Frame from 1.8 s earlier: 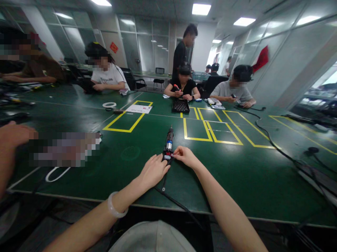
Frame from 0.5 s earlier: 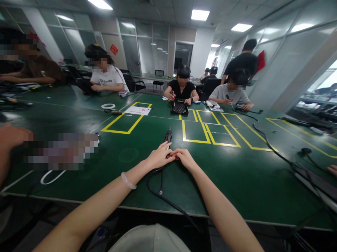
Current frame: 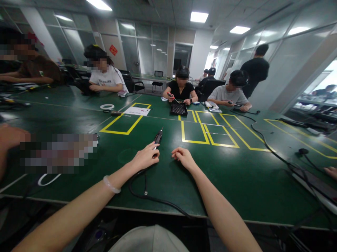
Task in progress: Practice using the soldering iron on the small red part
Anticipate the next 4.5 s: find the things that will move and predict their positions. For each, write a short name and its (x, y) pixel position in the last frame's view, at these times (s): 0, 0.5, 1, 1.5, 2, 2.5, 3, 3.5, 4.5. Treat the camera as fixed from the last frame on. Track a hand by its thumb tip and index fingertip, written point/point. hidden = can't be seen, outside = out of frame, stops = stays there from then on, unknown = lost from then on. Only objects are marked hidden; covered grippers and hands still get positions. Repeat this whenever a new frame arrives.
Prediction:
black corded soldering iron with blue label: (155, 143) (117, 140) (112, 142) (111, 144) (111, 144) (111, 144) (111, 144) (111, 144) (141, 145)
left hand: (157, 159)/(158, 159) (117, 152)/(119, 152) (111, 148)/(106, 149) (172, 149)/(175, 150) (171, 154)/(176, 149) (170, 155)/(173, 150) (169, 154)/(170, 152) (119, 153)/(117, 148) (147, 162)/(143, 164)

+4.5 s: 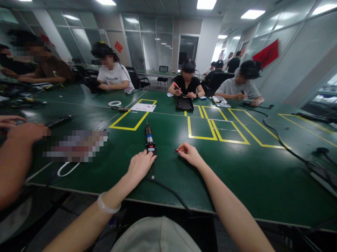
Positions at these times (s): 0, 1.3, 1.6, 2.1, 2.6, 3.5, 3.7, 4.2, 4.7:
black corded soldering iron with blue label: (150, 139) (169, 141) (169, 140) (169, 140) (144, 139) (119, 136) (117, 138) stops
left hand: (155, 157)/(151, 158) (174, 144)/(178, 145) (176, 148)/(178, 151) (173, 154)/(172, 155) (146, 153)/(145, 154) (125, 141)/(123, 139) (157, 143)/(157, 144) (176, 152)/(181, 145) (176, 152)/(176, 151)

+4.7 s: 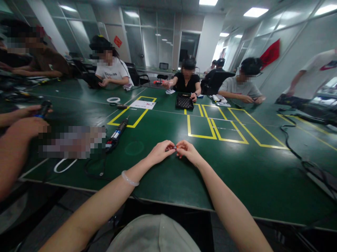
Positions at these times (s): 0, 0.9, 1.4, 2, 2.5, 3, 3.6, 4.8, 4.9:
black corded soldering iron with blue label: (116, 135) (116, 135) (116, 135) (124, 133) (158, 138) (173, 141) (172, 139) (170, 139) (168, 139)
left hand: (176, 150)/(176, 149) (147, 147)/(149, 142) (101, 151)/(96, 153) (129, 148)/(125, 152) (162, 156)/(158, 158) (175, 161)/(170, 163) (172, 145)/(176, 145) (177, 151)/(177, 149) (174, 151)/(174, 149)

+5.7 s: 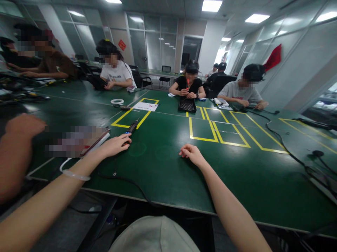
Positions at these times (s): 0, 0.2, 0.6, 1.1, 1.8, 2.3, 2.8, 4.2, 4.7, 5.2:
black corded soldering iron with blue label: (128, 134) (127, 134) (126, 134) (127, 136) (127, 136) (127, 136) (127, 136) (181, 142) stops

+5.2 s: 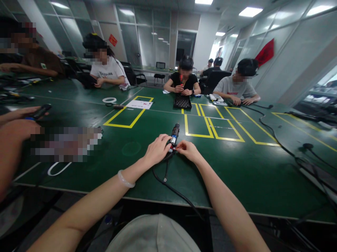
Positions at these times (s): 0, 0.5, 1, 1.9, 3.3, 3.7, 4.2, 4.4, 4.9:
black corded soldering iron with blue label: (173, 140) (173, 139) (164, 138) (113, 134) stops
left hand: (172, 145)/(172, 140) (178, 151)/(178, 148) (167, 150)/(168, 150) (117, 144)/(119, 136) (177, 144)/(178, 143) (176, 146)/(176, 144) (174, 149)/(174, 146) (175, 149)/(174, 146) (174, 147)/(174, 150)

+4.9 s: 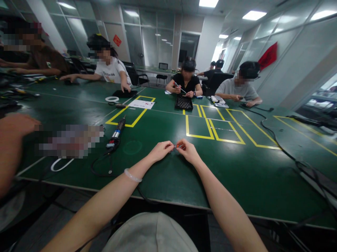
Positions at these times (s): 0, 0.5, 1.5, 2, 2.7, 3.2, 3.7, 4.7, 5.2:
black corded soldering iron with blue label: (116, 135) (116, 135) (116, 135) (119, 134) (164, 136) (175, 137) (173, 138) (172, 136) (151, 134)
left hand: (174, 147)/(174, 150) (175, 148)/(173, 151) (112, 150)/(105, 156) (120, 149)/(118, 153) (165, 153)/(162, 154) (177, 154)/(172, 155) (176, 154)/(172, 156) (180, 145)/(178, 147) (156, 145)/(154, 148)

